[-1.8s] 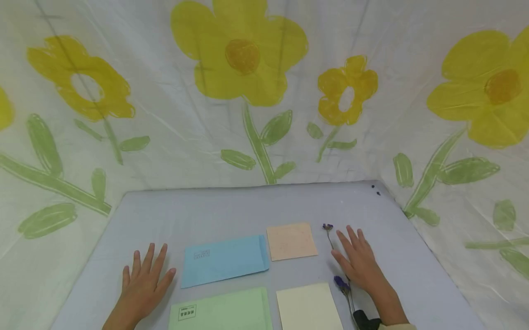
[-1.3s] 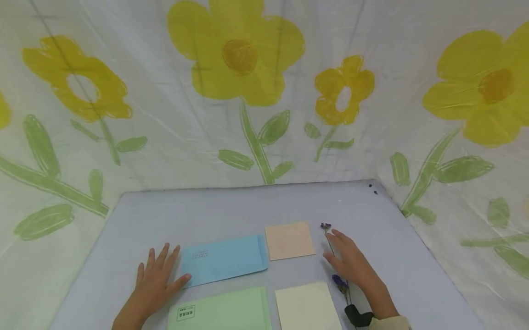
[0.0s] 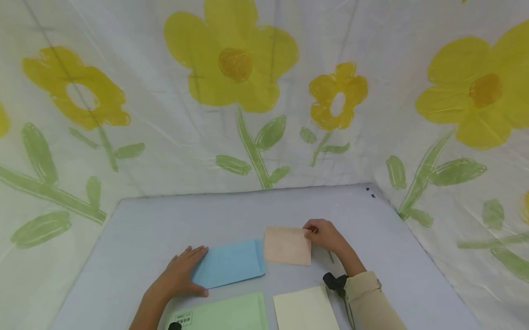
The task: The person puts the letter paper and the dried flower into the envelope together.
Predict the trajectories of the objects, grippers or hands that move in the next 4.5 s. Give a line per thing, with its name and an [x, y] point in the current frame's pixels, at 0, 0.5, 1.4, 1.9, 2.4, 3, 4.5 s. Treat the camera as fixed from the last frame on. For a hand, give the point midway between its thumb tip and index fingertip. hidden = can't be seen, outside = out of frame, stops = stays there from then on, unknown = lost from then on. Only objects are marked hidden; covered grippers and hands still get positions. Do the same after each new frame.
pink letter paper: [287, 246] [286, 245] [280, 257] stops
right hand: [301, 234] [302, 236] [290, 243] [288, 240] [289, 238] stops

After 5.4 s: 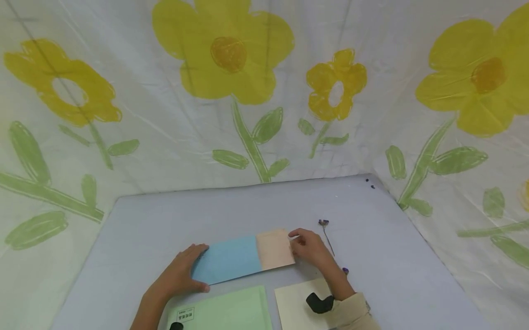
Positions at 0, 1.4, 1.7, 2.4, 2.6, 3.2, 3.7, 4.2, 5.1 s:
pink letter paper: [274, 249] [267, 251] [265, 251] [262, 253] [262, 253] hidden hidden hidden hidden
right hand: [287, 241] [271, 244] [269, 245] [267, 248] [267, 249] [262, 244] [257, 242] [254, 242] [251, 241]

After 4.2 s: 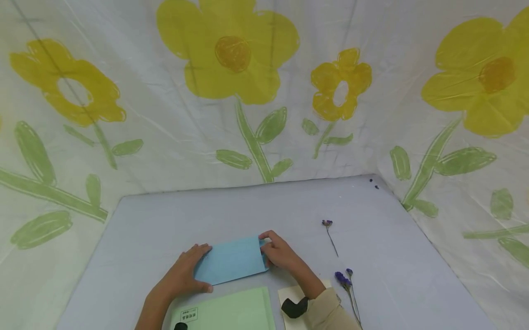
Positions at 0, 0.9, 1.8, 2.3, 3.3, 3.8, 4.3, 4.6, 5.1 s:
small purple dried flower: [329, 234] [329, 234] [329, 234] [327, 224] [311, 235] [302, 235] [295, 237] [292, 240] [287, 239]
right hand: [257, 243] [255, 242] [272, 231] [321, 224] [318, 229] [311, 231] [306, 236] [303, 237] [297, 235]

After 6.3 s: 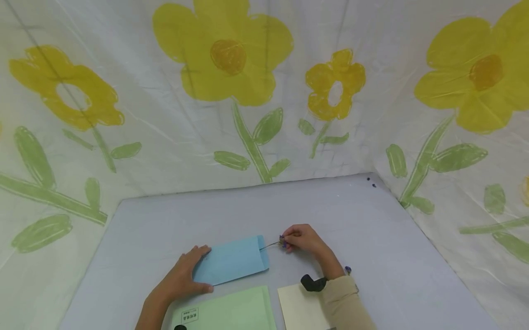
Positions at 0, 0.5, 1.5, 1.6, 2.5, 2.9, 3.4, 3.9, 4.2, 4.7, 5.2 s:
small purple dried flower: [275, 243] [273, 243] [264, 246] [263, 248] [261, 247] [261, 247] [261, 248] [261, 248] [261, 248] hidden hidden
right hand: [281, 239] [277, 240] [263, 246] [261, 246] [262, 246] [260, 249] [261, 249] [260, 248] [267, 250] [259, 251] [260, 252]

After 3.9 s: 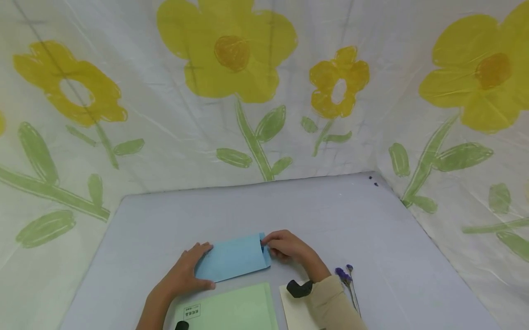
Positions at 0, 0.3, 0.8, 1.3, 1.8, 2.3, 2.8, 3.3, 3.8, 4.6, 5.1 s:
cream letter paper: [299, 311] [299, 311] [299, 311] [299, 311] [299, 311] [299, 311] [312, 303] [313, 303] [308, 290] [302, 306] [301, 304]
right hand: [262, 245] [269, 247] [261, 249] [261, 250] [288, 256] [322, 274] [321, 280] [323, 281] [324, 278] [311, 288] [308, 287]

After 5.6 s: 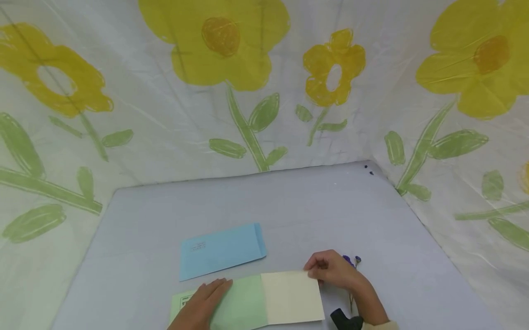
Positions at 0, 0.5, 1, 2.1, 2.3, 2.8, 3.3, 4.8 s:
cream letter paper: [293, 297] [290, 296] [287, 296] [284, 298] [283, 298] [281, 298] [279, 298] [273, 300]
right hand: [303, 274] [299, 273] [295, 273] [289, 275] [286, 275] [281, 275] [278, 275] [267, 277]

